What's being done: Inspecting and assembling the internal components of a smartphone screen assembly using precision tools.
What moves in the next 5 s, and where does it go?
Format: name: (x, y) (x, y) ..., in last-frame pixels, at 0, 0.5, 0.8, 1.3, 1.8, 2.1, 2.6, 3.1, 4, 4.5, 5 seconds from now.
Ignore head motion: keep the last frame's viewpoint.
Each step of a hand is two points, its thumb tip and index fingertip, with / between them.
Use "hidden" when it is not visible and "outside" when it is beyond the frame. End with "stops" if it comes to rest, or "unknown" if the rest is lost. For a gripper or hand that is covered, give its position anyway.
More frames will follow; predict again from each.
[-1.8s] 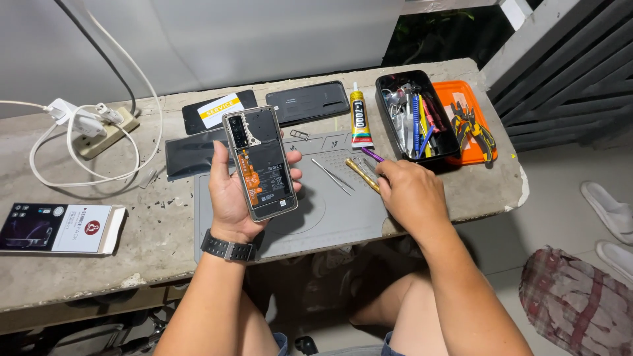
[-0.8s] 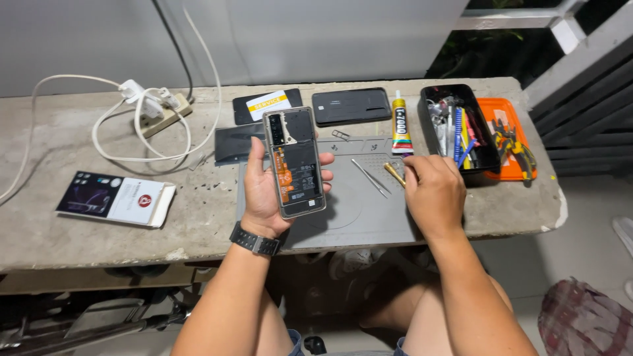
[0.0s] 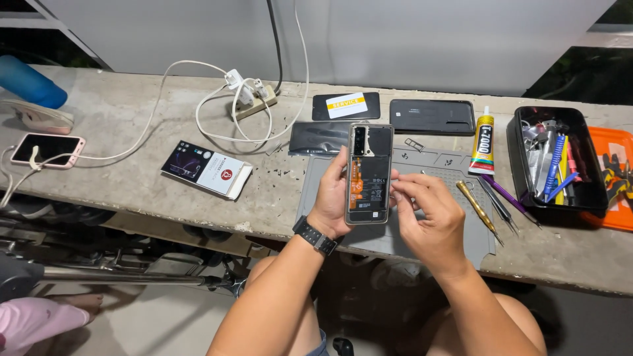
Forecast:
smartphone with cracked screen and exposed back: (369, 174) (380, 182) (381, 183) (374, 175) (357, 162) (347, 165) (349, 169) (355, 175) (378, 192) (379, 196) (380, 199)
left hand: (347, 146)/(388, 161) (375, 162)/(385, 159) (388, 173)/(385, 161) (377, 161)/(378, 155) (350, 147)/(370, 150) (333, 145)/(370, 148) (330, 149)/(374, 143) (342, 152)/(375, 154) (389, 189)/(397, 183) (389, 196)/(401, 182) (392, 204)/(405, 189)
right hand: (398, 189)/(392, 186) (395, 194)/(387, 191) (403, 195)/(394, 190) (413, 191)/(405, 185) (395, 201)/(388, 194) (387, 202)/(379, 196) (377, 199)/(369, 193) (388, 195)/(381, 190) (414, 185)/(409, 178) (409, 188)/(405, 181) (408, 189)/(404, 184)

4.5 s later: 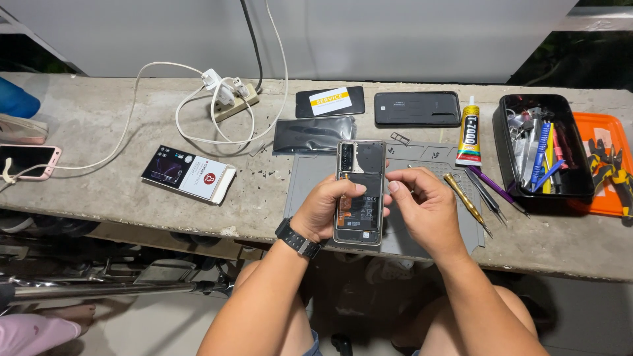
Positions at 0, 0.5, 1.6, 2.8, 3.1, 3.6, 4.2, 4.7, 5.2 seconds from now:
smartphone with cracked screen and exposed back: (360, 193) (361, 195) (348, 184) (362, 187) (371, 195) (356, 177) (378, 176) (380, 170) (364, 179)
purple precision knife: (498, 191) (498, 191) (498, 191) (498, 191) (498, 191) (498, 191) (498, 191) (509, 175) (435, 167)
left hand: (370, 192)/(382, 177) (373, 200)/(385, 184) (327, 150)/(369, 146) (382, 171)/(358, 141) (391, 180)/(370, 144) (355, 154)/(359, 154) (380, 153)/(381, 156) (386, 157)/(381, 149) (375, 174)/(359, 148)
right hand: (392, 183)/(387, 176) (391, 183)/(386, 178) (390, 187)/(387, 177) (373, 208)/(371, 190) (371, 204)/(369, 196) (409, 185)/(404, 176) (486, 188)/(488, 181) (508, 174)/(509, 168) (420, 172)/(416, 167)

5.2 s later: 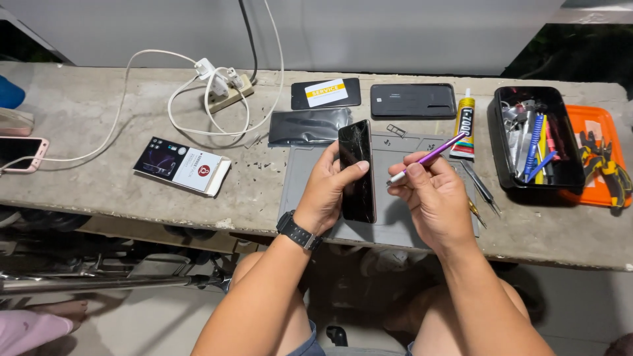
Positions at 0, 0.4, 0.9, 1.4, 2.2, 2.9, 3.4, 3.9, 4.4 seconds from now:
smartphone with cracked screen and exposed back: (357, 171) (345, 181) (329, 189) (305, 182) (192, 184) (273, 187) (337, 184) (350, 162) (343, 168)
purple precision knife: (427, 158) (429, 156) (364, 169) (335, 158) (220, 147) (303, 158) (397, 161) (432, 156) (410, 163)
left hand: (368, 165)/(352, 140) (340, 141)/(352, 142) (334, 155)/(358, 154) (294, 139)/(333, 146) (173, 156)/(203, 137) (261, 150)/(297, 141) (324, 139)/(363, 152) (354, 137)/(350, 145) (359, 144)/(347, 149)
right hand: (413, 163)/(409, 158) (414, 160)/(409, 155) (374, 178)/(363, 184) (359, 186)/(358, 182) (327, 176)/(342, 199) (331, 167)/(325, 164) (400, 171)/(394, 158) (408, 169)/(409, 158) (380, 173)/(384, 162)

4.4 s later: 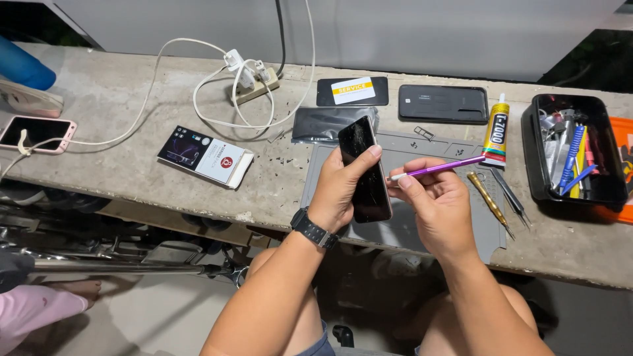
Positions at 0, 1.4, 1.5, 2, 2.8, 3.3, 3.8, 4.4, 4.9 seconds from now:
smartphone with cracked screen and exposed back: (365, 169) (354, 165) (353, 164) (351, 165) (356, 164) (356, 165) (357, 164) (354, 164) (351, 162)
purple precision knife: (437, 168) (422, 176) (416, 181) (425, 179) (421, 189) (429, 183) (423, 186) (426, 184) (420, 186)
left hand: (384, 146)/(370, 149) (377, 148)/(344, 149) (376, 148)/(342, 149) (373, 150)/(343, 145) (378, 151)/(346, 146) (377, 150)/(350, 144) (374, 146)/(347, 145) (353, 136)/(348, 138) (352, 138)/(343, 139)
right hand: (404, 176)/(409, 165) (392, 177)/(396, 171) (388, 177)/(391, 172) (387, 180)/(392, 174) (395, 181)/(397, 175) (393, 182)/(399, 176) (394, 179)/(396, 175) (390, 182)/(395, 177) (389, 181)/(392, 174)

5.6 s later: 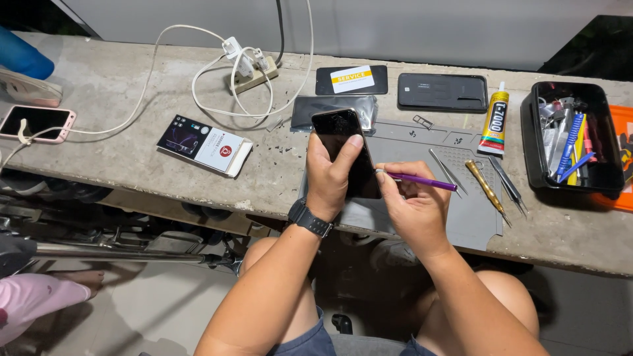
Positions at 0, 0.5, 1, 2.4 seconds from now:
purple precision knife: (417, 179) (406, 193) (413, 188) (412, 193)
left hand: (360, 135)/(345, 128) (359, 167)/(337, 136) (366, 169)/(324, 120) (366, 168)/(328, 118)
right hand: (382, 172)/(387, 166) (372, 174)/(375, 174) (378, 173)/(383, 171) (377, 178)/(382, 175)

